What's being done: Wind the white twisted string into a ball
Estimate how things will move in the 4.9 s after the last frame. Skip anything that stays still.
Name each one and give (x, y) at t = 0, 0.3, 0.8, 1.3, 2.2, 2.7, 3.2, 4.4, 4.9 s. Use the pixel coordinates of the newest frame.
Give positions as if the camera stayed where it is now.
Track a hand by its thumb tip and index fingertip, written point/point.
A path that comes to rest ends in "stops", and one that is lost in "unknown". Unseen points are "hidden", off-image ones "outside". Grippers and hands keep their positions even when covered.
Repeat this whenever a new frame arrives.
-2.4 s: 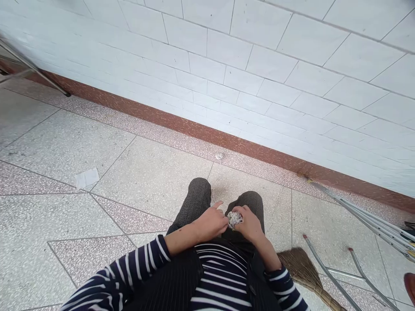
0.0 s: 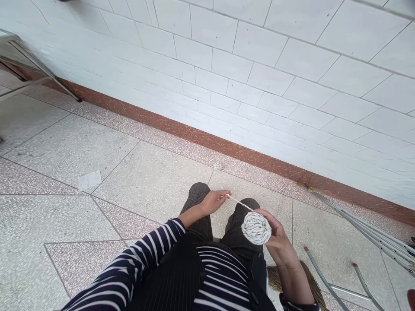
ball of white twisted string: (256, 228) (286, 224) (333, 228) (369, 225) (371, 209) (319, 188) (276, 170) (262, 199) (272, 197)
left hand: (226, 197)/(230, 197) (222, 191)/(223, 195) (227, 174)/(230, 173) (224, 177)/(225, 176) (207, 159)/(211, 159) (187, 150)/(186, 152) unknown
right hand: (262, 241)/(257, 212) (293, 232)/(287, 209) (348, 238)/(338, 209) (379, 239)/(377, 215) (387, 215)/(383, 197) unknown

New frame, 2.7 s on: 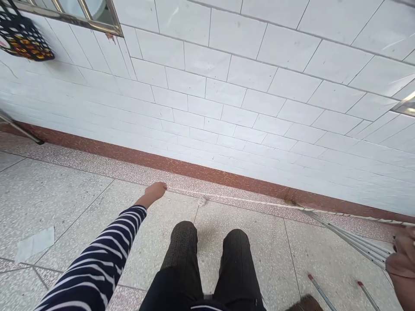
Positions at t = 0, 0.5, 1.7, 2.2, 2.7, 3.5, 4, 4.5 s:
ball of white twisted string: (297, 220) (255, 208) (250, 238) (261, 232) (237, 280) (270, 295) (313, 290) (367, 290)

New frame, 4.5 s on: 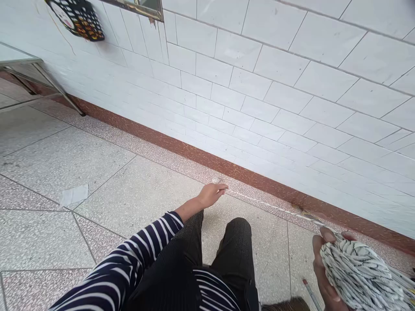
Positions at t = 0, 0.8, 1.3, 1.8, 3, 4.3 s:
ball of white twisted string: (360, 275) (363, 248) (353, 236) (325, 237) (298, 208) (285, 183)
left hand: (224, 190)/(227, 189) (219, 191)/(217, 199) (221, 193)/(220, 199) (214, 192)/(214, 196) (238, 197)/(239, 200) (222, 213)/(223, 219)
right hand: (391, 293)/(346, 235) (374, 260)/(364, 231) (357, 250)/(364, 227) (333, 244)/(341, 221) (298, 216)/(306, 197) (282, 187)/(288, 178)

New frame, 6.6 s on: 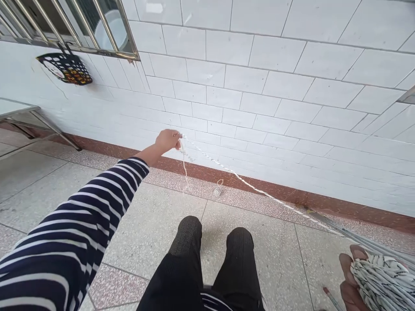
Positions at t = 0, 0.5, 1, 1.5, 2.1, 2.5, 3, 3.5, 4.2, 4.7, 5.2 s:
ball of white twisted string: hidden (295, 237) (278, 248) (275, 252) (272, 246) (217, 232) (235, 211) (251, 205) (252, 212) (233, 259) (240, 209)
left hand: (181, 137)/(182, 141) (198, 103)/(206, 105) (201, 159)/(202, 161) (204, 167)/(204, 176) (200, 179)/(203, 175) unknown

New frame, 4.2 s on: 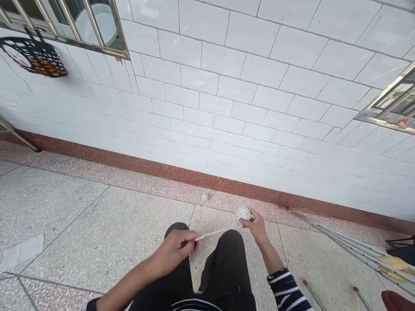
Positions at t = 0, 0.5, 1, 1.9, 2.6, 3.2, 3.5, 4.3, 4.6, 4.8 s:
ball of white twisted string: (244, 214) (228, 260) (232, 212) (235, 214) (249, 196) (250, 195) (253, 195) (233, 217) (220, 247) (223, 250)
left hand: (194, 246)/(199, 256) (217, 208)/(222, 212) (220, 238)/(216, 246) (215, 246)/(209, 255) (219, 231)/(219, 239) (220, 223)/(219, 236) (218, 227)/(215, 240) (218, 230)/(210, 245) (216, 216)/(212, 227) (220, 224)/(214, 235)
right hand: (245, 209)/(245, 206) (229, 248)/(227, 236) (227, 217)/(235, 207) (232, 219)/(238, 207) (248, 200)/(253, 194) (246, 197)/(256, 189) (251, 197)/(257, 194) (231, 221)/(236, 208) (223, 250)/(221, 232) (228, 256)/(228, 229)

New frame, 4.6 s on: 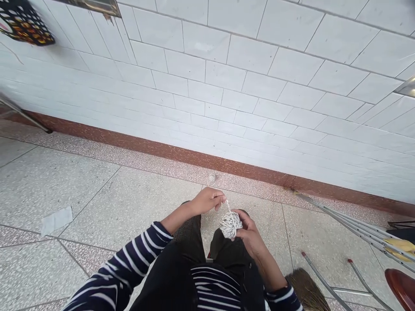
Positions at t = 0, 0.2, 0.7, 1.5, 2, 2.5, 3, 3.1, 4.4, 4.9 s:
ball of white twisted string: (230, 225) (234, 227) (272, 211) (295, 211) (323, 207) (333, 210) (223, 216) (220, 222) (374, 241) (306, 202)
left hand: (227, 197)/(222, 206) (230, 204)/(224, 213) (219, 200)/(216, 205) (213, 189)/(217, 194) (200, 188)/(199, 199) (182, 146)/(178, 149) (208, 213)/(214, 205) (211, 232)/(217, 214) (207, 190)/(208, 195) (205, 189)/(207, 181)
right hand: (234, 228)/(231, 211) (239, 234)/(238, 209) (279, 218)/(272, 197) (299, 219)/(298, 208) (321, 213)/(326, 207) (337, 216)/(341, 213) (227, 215)/(230, 207) (221, 225)/(222, 212) (381, 246)/(387, 235) (306, 215)/(315, 193)

